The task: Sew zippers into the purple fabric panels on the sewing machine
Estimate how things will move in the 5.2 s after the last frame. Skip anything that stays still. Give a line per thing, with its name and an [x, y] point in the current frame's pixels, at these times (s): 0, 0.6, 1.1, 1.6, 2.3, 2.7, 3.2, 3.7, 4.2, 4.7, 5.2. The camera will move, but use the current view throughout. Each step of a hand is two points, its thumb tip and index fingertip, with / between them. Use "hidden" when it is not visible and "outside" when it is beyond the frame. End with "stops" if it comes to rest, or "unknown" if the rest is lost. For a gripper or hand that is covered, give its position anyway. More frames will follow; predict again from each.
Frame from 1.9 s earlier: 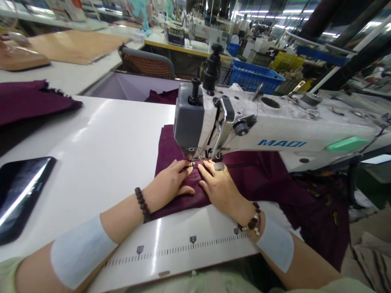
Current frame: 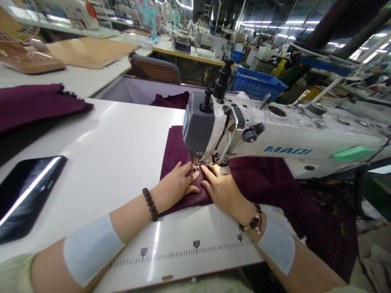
purple fabric panel with zipper: [235, 174] [232, 178] [223, 226] [212, 227] [210, 225] [212, 234] [217, 253] [219, 248] [216, 265] [226, 257] [223, 229]
left hand: [200, 190]/[199, 172] [196, 196]/[198, 172] [204, 200]/[199, 181] [194, 208]/[200, 179] [189, 204]/[195, 188] outside/[189, 252] [172, 278]/[186, 266] [168, 206]/[189, 198] [181, 283]/[197, 257] [190, 283]/[202, 245] outside/[197, 286]
right hand: [204, 180]/[201, 167] [225, 179]/[224, 165] [210, 183]/[202, 170] [205, 187]/[199, 173] [209, 187]/[198, 185] [209, 188]/[198, 191] [212, 192]/[198, 192] outside/[206, 242] outside/[210, 270] outside/[212, 264] [246, 292]/[222, 257]

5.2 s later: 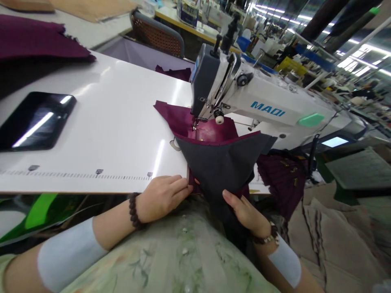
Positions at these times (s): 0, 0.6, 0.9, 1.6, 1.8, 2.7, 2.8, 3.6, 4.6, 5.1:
purple fabric panel with zipper: [211, 159] [207, 158] [193, 180] [199, 179] [199, 179] [199, 179] [198, 181] [197, 176] [196, 174] [197, 172]
left hand: [193, 188]/[188, 191] [176, 168]/[170, 172] unknown
right hand: [221, 189]/[207, 183] [203, 199]/[193, 178] [192, 221]/[180, 193] [244, 151]/[240, 145] [235, 151]/[232, 149] [233, 143]/[229, 146] [235, 143]/[231, 142] [201, 154]/[195, 143] [201, 154]/[195, 143] [200, 150]/[195, 140]

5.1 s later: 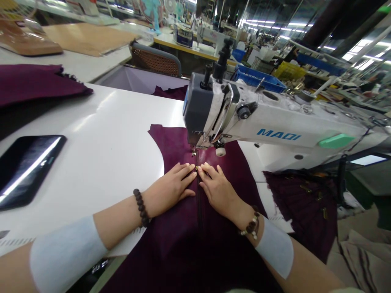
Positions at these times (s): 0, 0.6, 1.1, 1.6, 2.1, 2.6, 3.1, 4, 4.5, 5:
purple fabric panel with zipper: [200, 212] [199, 212] [197, 205] [195, 198] [198, 195] [199, 191] [198, 177] [197, 163] [198, 162] [197, 160]
left hand: [194, 194]/[197, 174] [194, 202]/[198, 184] [194, 191]/[198, 175] [194, 182]/[198, 168] [193, 212]/[197, 188] [190, 210]/[198, 193] [192, 192]/[198, 177] [195, 189]/[198, 170] [192, 186]/[198, 172] [192, 184]/[198, 170]
right hand: [202, 182]/[196, 169] [202, 181]/[197, 168] [199, 173]/[197, 160] [199, 165]/[196, 152] [205, 194]/[199, 176] [205, 190]/[199, 173] [203, 176]/[198, 161] [201, 166]/[198, 154] [201, 164]/[198, 154] [201, 162]/[197, 154]

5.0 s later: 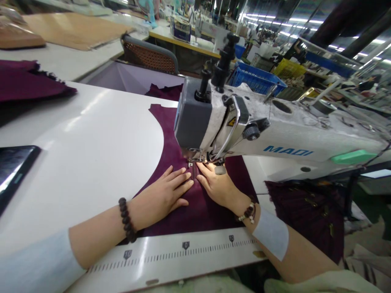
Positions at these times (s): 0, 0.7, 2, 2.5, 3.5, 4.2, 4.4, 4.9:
purple fabric panel with zipper: [194, 171] [191, 164] [206, 180] [205, 191] [209, 195] stops
left hand: [188, 200]/[195, 183] [189, 184]/[194, 172] [189, 179]/[186, 171] [171, 207]/[183, 171] [194, 199]/[188, 169] [195, 197]/[188, 168] stops
right hand: [198, 174]/[194, 164] [199, 166]/[197, 168] [193, 214]/[191, 194] [220, 210]/[221, 189] [195, 183]/[193, 168] stops

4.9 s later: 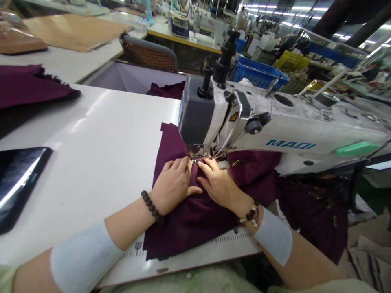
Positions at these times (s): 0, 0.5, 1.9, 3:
purple fabric panel with zipper: [212, 190] [212, 188] [190, 186] [194, 190]
left hand: [200, 190]/[191, 164] [200, 187]/[191, 163] [174, 191]/[168, 165] [172, 203]/[172, 168]
right hand: [199, 177]/[196, 163] [199, 174]/[195, 162] [218, 180]/[219, 164] [226, 191]/[224, 174]

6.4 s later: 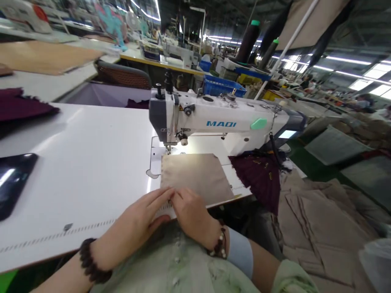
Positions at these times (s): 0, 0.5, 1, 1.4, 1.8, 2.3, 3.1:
beige fabric piece: [194, 179] [185, 173] [184, 175] [189, 176] [196, 189] [194, 185] [184, 179]
left hand: [169, 212]/[176, 192] [159, 197]/[163, 198] [157, 192]/[150, 202] [152, 191]/[163, 187] [164, 173]/[172, 168] [166, 168]/[170, 164] [167, 217]/[176, 211]
right hand: [174, 202]/[169, 200] [199, 192]/[199, 197] [196, 187]/[204, 189] [193, 194]/[179, 184] [174, 188]/[169, 173] [174, 180]/[169, 166] [169, 171]/[166, 157]

